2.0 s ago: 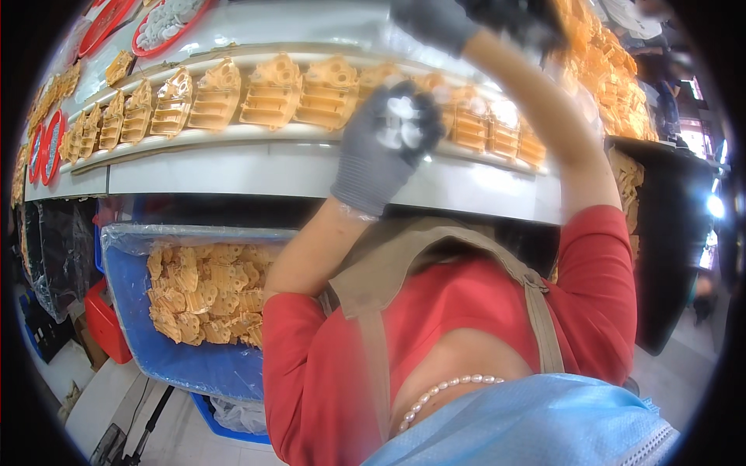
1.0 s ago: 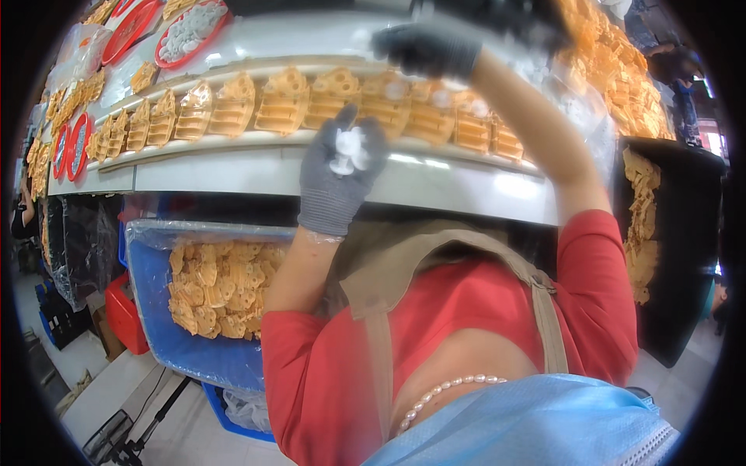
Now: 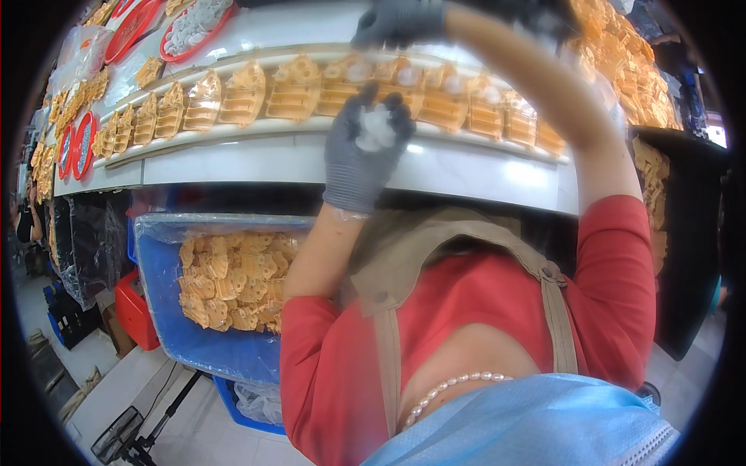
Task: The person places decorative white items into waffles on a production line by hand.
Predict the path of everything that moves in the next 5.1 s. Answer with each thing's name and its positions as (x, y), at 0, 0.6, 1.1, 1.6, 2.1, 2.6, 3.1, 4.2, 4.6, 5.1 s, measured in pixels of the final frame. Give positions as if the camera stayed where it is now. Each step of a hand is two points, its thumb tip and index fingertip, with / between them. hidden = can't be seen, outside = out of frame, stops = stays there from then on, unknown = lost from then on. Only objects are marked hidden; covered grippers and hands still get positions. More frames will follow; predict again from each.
bunch of small white plastic gears: (374, 128) (434, 111) (419, 99) (386, 98) (407, 97) (431, 99) (306, 150) (286, 180) (295, 172) (290, 167)
small white plastic gear: hidden hidden hidden hidden hidden outside (306, 58) (303, 88) (306, 88) hidden
left hand: (352, 99)/(371, 87) (407, 83)/(436, 75) (400, 68)/(423, 63) (364, 71)/(389, 63) (388, 66)/(411, 62) (402, 64)/(432, 55) (276, 119)/(290, 106) (255, 154)/(273, 133) (258, 150)/(278, 129) (257, 148)/(276, 126)
right hand: (356, 43)/(369, 50) (454, 100)/(432, 89) (450, 37)/(438, 31) (407, 4)/(412, 6) (407, 11)/(408, 10) outside (314, 44)/(319, 52) (303, 84)/(309, 79) (293, 88)/(282, 84) (294, 85)/(293, 88)

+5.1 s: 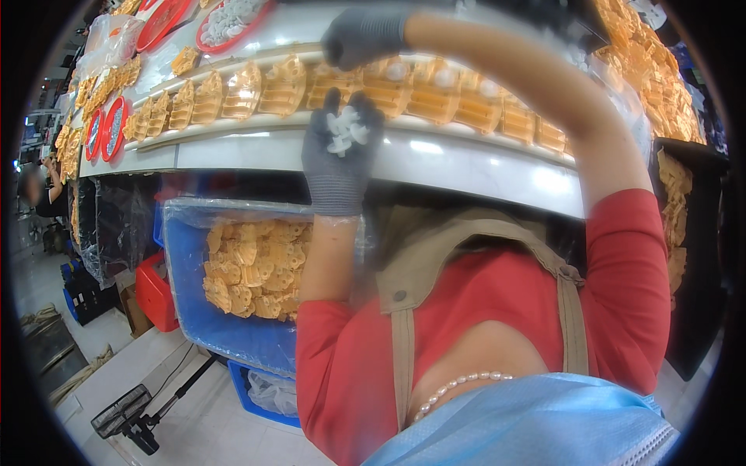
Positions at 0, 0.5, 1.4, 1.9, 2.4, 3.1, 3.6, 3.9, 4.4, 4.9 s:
bunch of small white plastic gears: (345, 129) (354, 132) (503, 95) (453, 95) (425, 98) (437, 88) (297, 141) (275, 152) (293, 143) (309, 133)
small white plastic gear: hidden hidden (472, 102) hidden hidden (430, 2) (290, 64) (293, 67) stops
left hand: (317, 110)/(335, 93) (325, 110)/(345, 94) (486, 64)/(504, 65) (433, 67)/(456, 64) (407, 71)/(431, 65) (417, 62)/(436, 54) (275, 121)/(292, 103) (253, 136)/(269, 116) (267, 124)/(284, 105) (280, 114)/(298, 95)
right hand: (347, 61)/(345, 63) (356, 59)/(355, 59) (523, 86)/(518, 80) (468, 18)/(470, 16) (443, 16)/(446, 16) outside (255, 65)/(265, 63) (247, 75)/(255, 73) (258, 68)/(266, 59) (270, 73)/(271, 64)

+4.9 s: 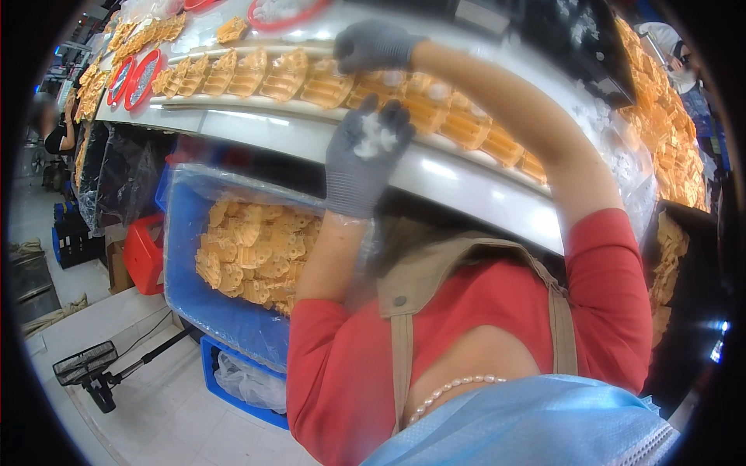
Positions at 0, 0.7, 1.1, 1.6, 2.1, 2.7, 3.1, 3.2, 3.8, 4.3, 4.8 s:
bunch of small white plastic gears: (375, 136) (433, 128) (470, 134) (459, 131) (476, 131) (349, 139) (277, 166) (270, 171) (256, 178) (261, 174) (278, 163)
small white plastic gear: hidden (448, 121) (471, 95) (496, 68) (517, 47) (341, 39) (259, 71) (259, 72) hidden hidden hidden
left hand: (353, 111)/(372, 98) (430, 109)/(436, 92) (467, 112)/(475, 102) (450, 105)/(465, 98) (468, 105)/(483, 98) (333, 120)/(350, 104) (262, 149)/(275, 132) (254, 158)/(265, 140) (240, 162)/(254, 147) (246, 158)/(257, 143) (272, 150)/(276, 128)
right hand: (340, 68)/(340, 59) (457, 126)/(450, 111) (533, 60)/(530, 59) (511, 58)/(509, 58) (530, 53)/(518, 50) (346, 35)/(342, 41) (269, 59)/(273, 53) (265, 58)/(267, 59) (266, 53)/(264, 63) (260, 56)/(263, 58) (292, 45)/(283, 45)

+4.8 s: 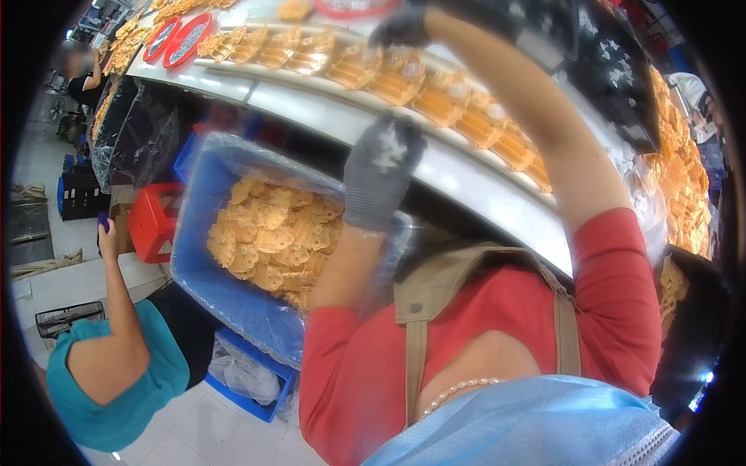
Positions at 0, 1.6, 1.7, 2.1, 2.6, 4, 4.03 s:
bunch of small white plastic gears: (389, 149) (583, 230) (579, 224) (534, 188) (505, 166) (525, 183) (526, 182)
left hand: (389, 133)/(392, 114) (595, 215)/(591, 197) (589, 214)/(584, 194) (540, 169)/(545, 165) (508, 147)/(515, 144) (531, 169)/(533, 156) (532, 170)/(534, 156)
right hand: (384, 46)/(374, 44) (602, 232)/(602, 228) (604, 229)/(603, 222) (575, 117)/(572, 107) (547, 89)/(544, 88) (600, 114)/(590, 106) (604, 116)/(592, 107)

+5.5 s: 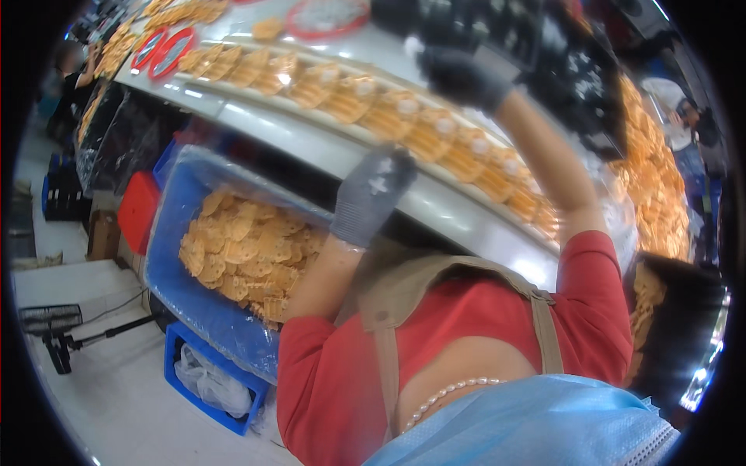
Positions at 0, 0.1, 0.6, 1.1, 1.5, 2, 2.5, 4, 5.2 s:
bunch of small white plastic gears: (381, 176) (362, 176) (308, 181) (309, 179) (313, 178) (313, 179) (321, 176) (355, 159) (436, 161)
small white plastic gear: (414, 47) (357, 41) (286, 54) (292, 57) (290, 55) (283, 61) hidden hidden (281, 68)
left hand: (382, 163)/(391, 147) (365, 164)/(373, 147) (324, 175)/(314, 150) (327, 173)/(316, 148) (329, 172)/(319, 147) (336, 173)/(323, 147) (340, 172)/(329, 145) (317, 141)/(352, 126) (435, 150)/(445, 145)
right hand: (420, 55)/(408, 55) (362, 44)/(353, 46) (273, 54)/(278, 50) (274, 55)/(280, 54) (263, 50)/(269, 47) (270, 61)/(272, 54) (278, 61)/(272, 55) (368, 169)/(345, 161) (506, 108)/(500, 105)

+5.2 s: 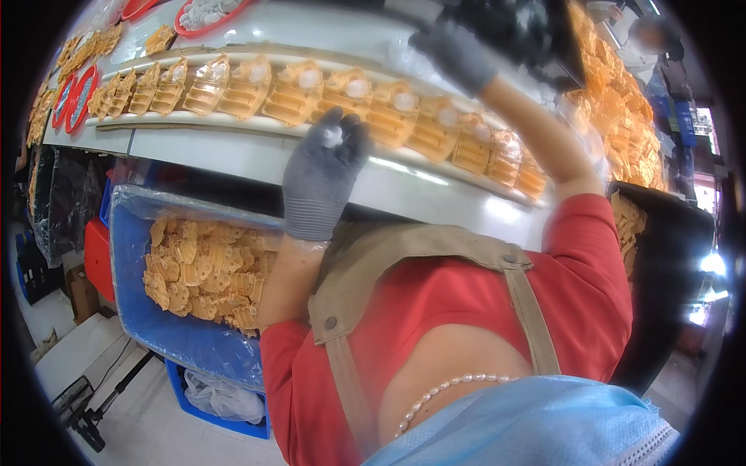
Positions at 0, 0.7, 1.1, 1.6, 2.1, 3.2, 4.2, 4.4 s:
bunch of small white plastic gears: (332, 137) (350, 134) (337, 139) (270, 149) (171, 178) (156, 179) hidden hidden
small white plastic gear: hidden (428, 36) (421, 46) outside (115, 80) (115, 87) hidden hidden
small white plastic gear: hidden hidden hidden hidden hidden hidden (222, 94) outside
left hand: (327, 124)/(341, 113) (336, 123)/(355, 111) (322, 127)/(342, 115) (249, 141)/(267, 124) (166, 176)/(171, 155) (156, 177)/(158, 156) (179, 128)/(196, 98) (111, 104)/(107, 97)
right hand: (428, 47)/(419, 46) (436, 39)/(430, 40) (423, 45)/(420, 39) (362, 6)/(344, 6) (112, 77)/(124, 69) (107, 89)/(122, 74) (239, 80)/(222, 75) outside

